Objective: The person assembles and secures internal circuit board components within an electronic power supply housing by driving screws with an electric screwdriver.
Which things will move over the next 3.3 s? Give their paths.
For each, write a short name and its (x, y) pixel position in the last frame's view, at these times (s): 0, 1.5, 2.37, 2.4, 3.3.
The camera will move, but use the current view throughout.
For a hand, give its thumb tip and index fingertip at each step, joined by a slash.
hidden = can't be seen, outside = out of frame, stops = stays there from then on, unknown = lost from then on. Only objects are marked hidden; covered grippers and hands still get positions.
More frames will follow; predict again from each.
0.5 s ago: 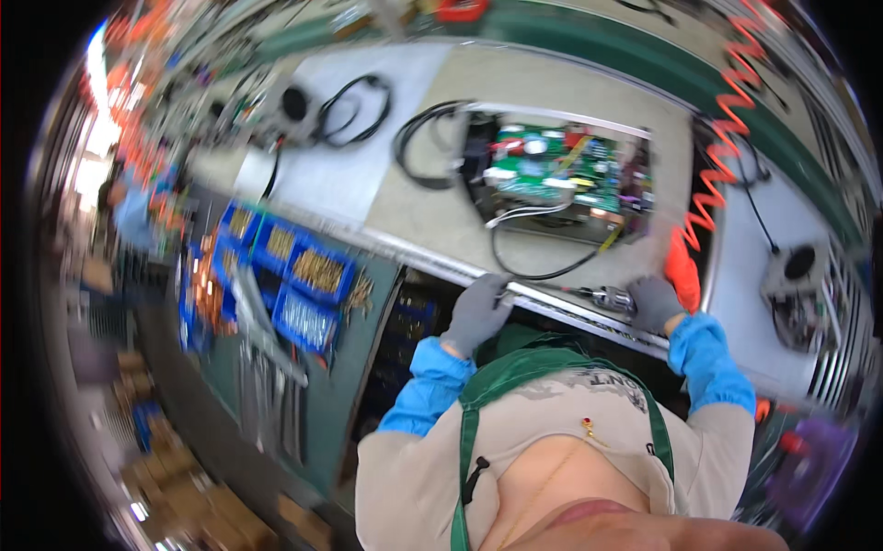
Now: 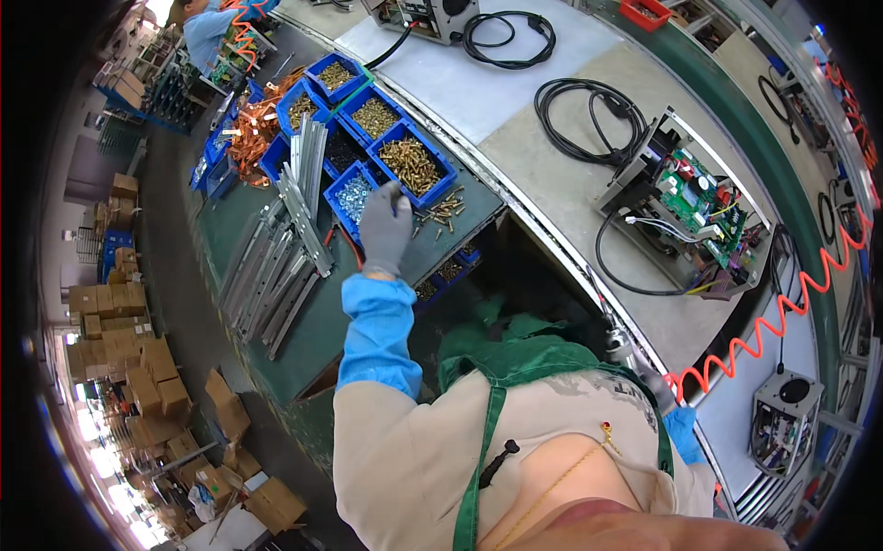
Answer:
silver power screwdriver with orange coiled hose: (637, 362) (533, 298) (511, 292) (513, 293) (662, 396)
long grey metal rail: hidden hidden (294, 195) (294, 193) (481, 84)
small brass screw: hidden (486, 211) (451, 203) (454, 202) (713, 287)
left hand: (411, 198)/(405, 186) (470, 200)/(480, 205) (312, 213)/(305, 218) (310, 213)/(304, 218) (485, 89)/(489, 75)
right hand: (635, 373)/(614, 345) (531, 339)/(533, 281) (518, 326)/(507, 306) (519, 327)/(508, 307) (649, 439)/(642, 400)

